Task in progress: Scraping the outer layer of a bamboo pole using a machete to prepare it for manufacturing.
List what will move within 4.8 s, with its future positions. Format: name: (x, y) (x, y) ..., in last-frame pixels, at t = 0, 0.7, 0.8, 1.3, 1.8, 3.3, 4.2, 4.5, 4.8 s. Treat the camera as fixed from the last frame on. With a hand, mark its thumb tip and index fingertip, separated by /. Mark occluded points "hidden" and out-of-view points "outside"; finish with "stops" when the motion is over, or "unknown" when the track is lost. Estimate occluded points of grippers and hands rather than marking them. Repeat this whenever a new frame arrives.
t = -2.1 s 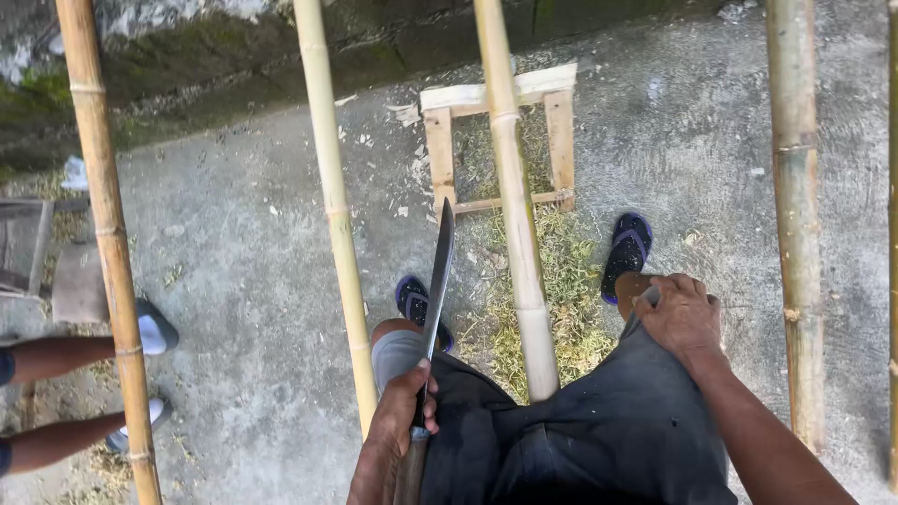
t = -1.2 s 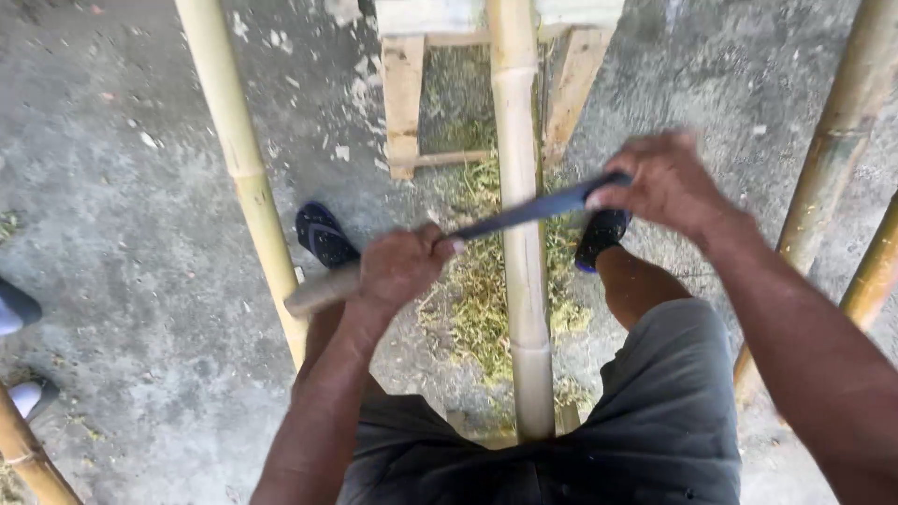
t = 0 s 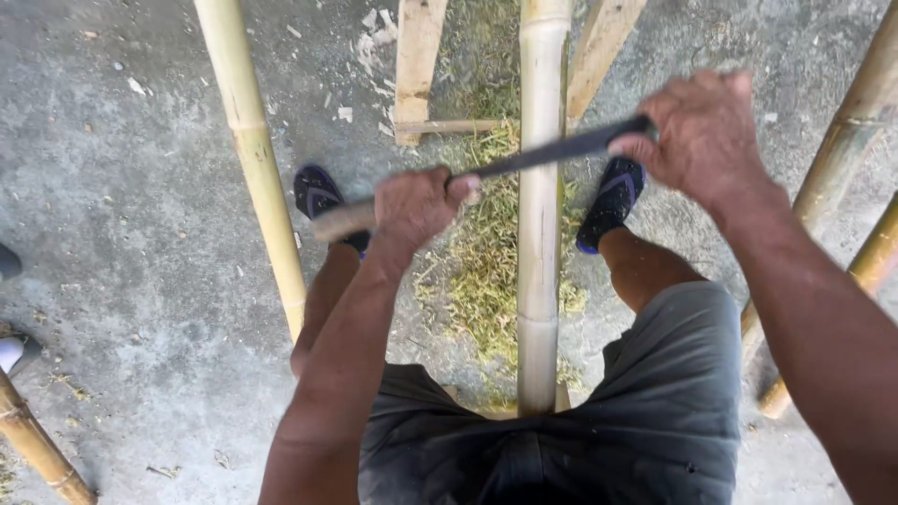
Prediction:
machete with wooden handle: (491, 170) (483, 67) (492, 108) (506, 241) (499, 92) (494, 189) (490, 224) (498, 298) (506, 275)
left hand: (477, 182)/(443, 204) (474, 74)/(432, 91) (480, 120)/(448, 131) (495, 248)/(460, 254) unknown
right hand: (610, 151)/(649, 141) (622, 41)/(648, 36) (625, 91)/(640, 58) (617, 239)/(652, 211) (639, 98)/(682, 57) (615, 189)/(653, 156) (602, 218)/(633, 199) (599, 298)/(618, 267) (602, 269)/(622, 251)

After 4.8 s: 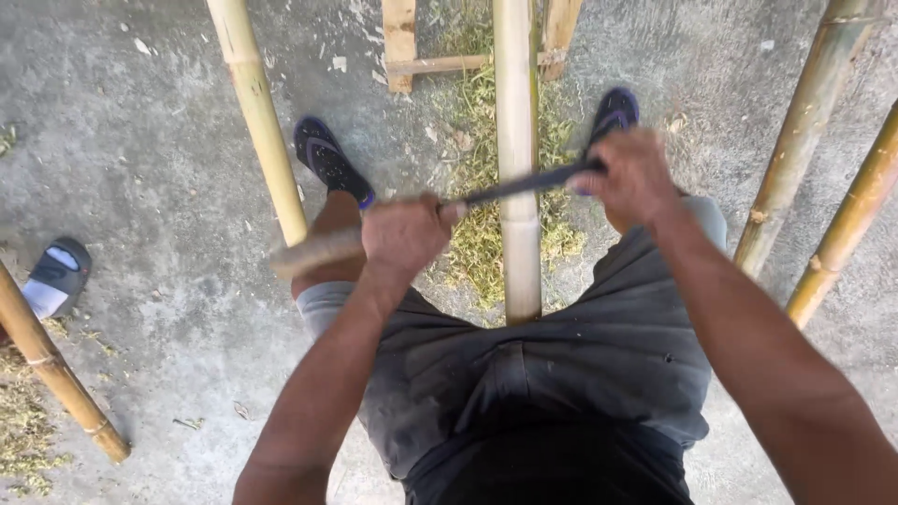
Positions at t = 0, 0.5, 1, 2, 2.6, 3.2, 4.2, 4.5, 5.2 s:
machete with wooden handle: (474, 198) (461, 85) outside (357, 132) (322, 166) (357, 291) (389, 236) (388, 238) (397, 287)
partly scraped green bamboo pole: (516, 105) (516, 105) (516, 105) (523, 102) (508, 97) (504, 97) (504, 69) (513, 65) (524, 103)
left hand: (460, 199)/(425, 217) (440, 94)/(412, 122) outside (377, 165)/(390, 188) (356, 186)/(362, 197) (386, 313)/(384, 316) (401, 255)/(402, 265) (403, 256)/(406, 262) (409, 296)/(411, 297)
right hand: (566, 188)/(587, 175) (565, 70)/(593, 53) outside outside (482, 178)/(517, 151) (496, 256)/(510, 232) (485, 227)/(493, 212) (490, 220)/(513, 201) (522, 272)/(548, 244)

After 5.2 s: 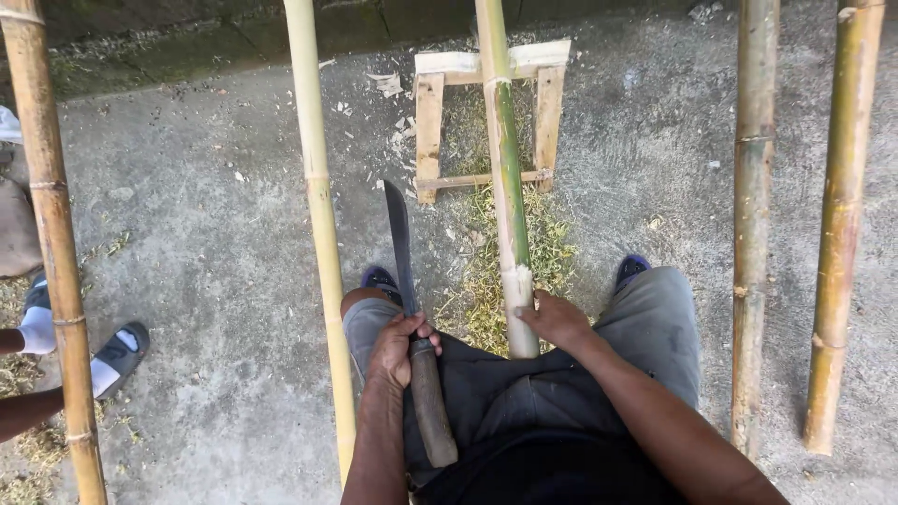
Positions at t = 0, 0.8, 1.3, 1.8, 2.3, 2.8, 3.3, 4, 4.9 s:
machete with wooden handle: (410, 306) (461, 296) (475, 331) (432, 340) (436, 338) (419, 338) (410, 333) (395, 358) (389, 292)
partly scraped green bamboo pole: (507, 180) (500, 162) stops
left hand: (420, 313)/(421, 316) (476, 324)/(477, 322) (483, 371)/(479, 374) (444, 358)/(442, 362) (447, 357)/(445, 360) (429, 349)/(424, 354) (418, 351)/(418, 357) (404, 368)/(408, 368) (388, 306)/(397, 310)
right hand: (517, 309)/(538, 290) (471, 302)/(466, 298) (532, 223)/(536, 224) (700, 258)/(713, 240) (654, 270)/(651, 264) (636, 281)/(631, 276) (633, 281)/(631, 277) (465, 146)/(476, 113) (478, 196)/(466, 182)

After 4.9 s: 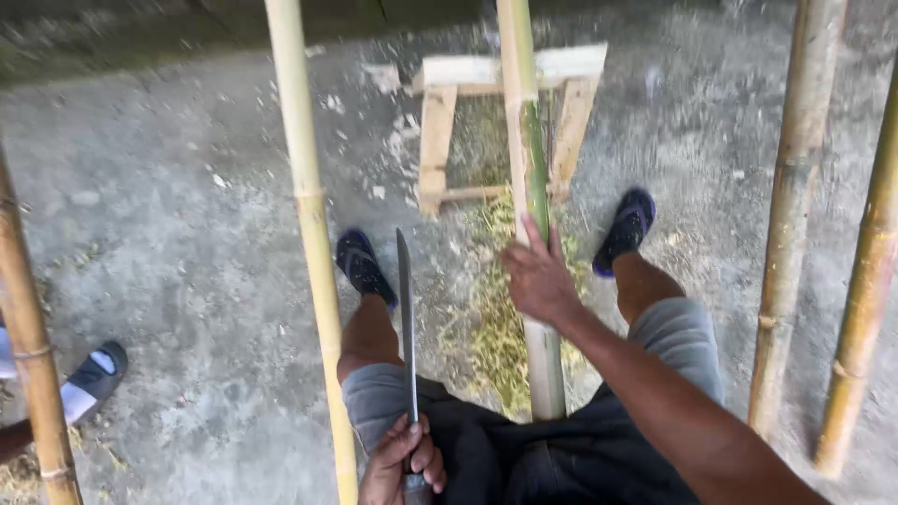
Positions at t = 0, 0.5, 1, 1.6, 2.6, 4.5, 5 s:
machete with wooden handle: (413, 400) (427, 412) (429, 432) (432, 430) (475, 283) (491, 95) (498, 184)
left hand: (412, 420)/(422, 423) (432, 431)/(438, 435) (431, 444)/(438, 449) (433, 441)/(439, 445) (473, 295)/(455, 303) (487, 99)/(459, 115) (495, 188)/(464, 207)
right hand: (515, 272)/(499, 251) (529, 346)/(520, 328) (547, 435)/(540, 427) (546, 348)/(585, 305) (577, 235)/(573, 217) unknown

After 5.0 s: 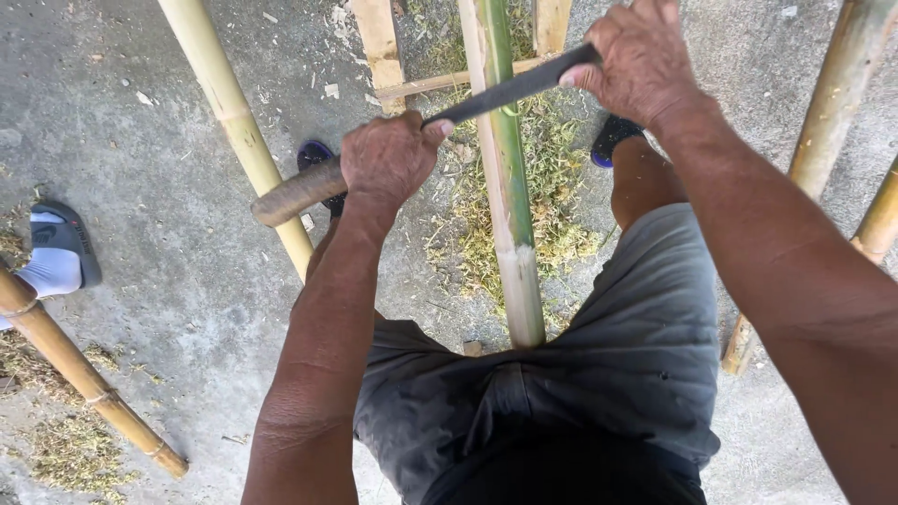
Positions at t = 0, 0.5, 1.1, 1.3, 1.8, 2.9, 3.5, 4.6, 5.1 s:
machete with wooden handle: (456, 114) (480, 248) (449, 77) outside outside (459, 266) outside (437, 50) (450, 138)
left hand: (449, 126)/(416, 148) (473, 262)/(443, 272) (434, 92)/(403, 120) outside/(382, 29) outside/(380, 16) (453, 274)/(430, 275) (408, 15)/(378, 41) (422, 62)/(397, 78) (438, 128)/(411, 162)
right hand: (563, 84)/(592, 57) (576, 229)/(604, 205) (561, 57)/(589, 46) outside outside (559, 254)/(587, 219) outside (539, 32)/(559, 9) (552, 109)/(582, 85)

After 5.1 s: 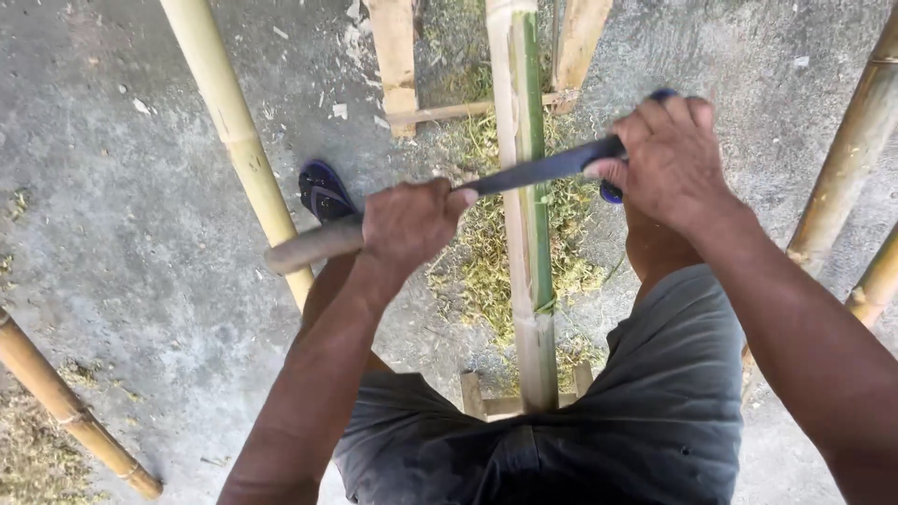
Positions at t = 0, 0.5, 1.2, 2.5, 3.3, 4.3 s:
machete with wooden handle: (481, 187) (473, 73) (500, 274) (474, 155) (472, 281) (430, 188)
left hand: (472, 178)/(438, 208) (461, 75)/(428, 95) (493, 292)/(463, 296) (464, 168)/(433, 178) (464, 289)/(433, 291) (422, 203)/(391, 219)
right hand: (588, 162)/(618, 138) (579, 63)/(610, 42) (590, 258)/(621, 233) (576, 139)/(613, 107) (572, 266)/(598, 236) (530, 160)/(564, 127)

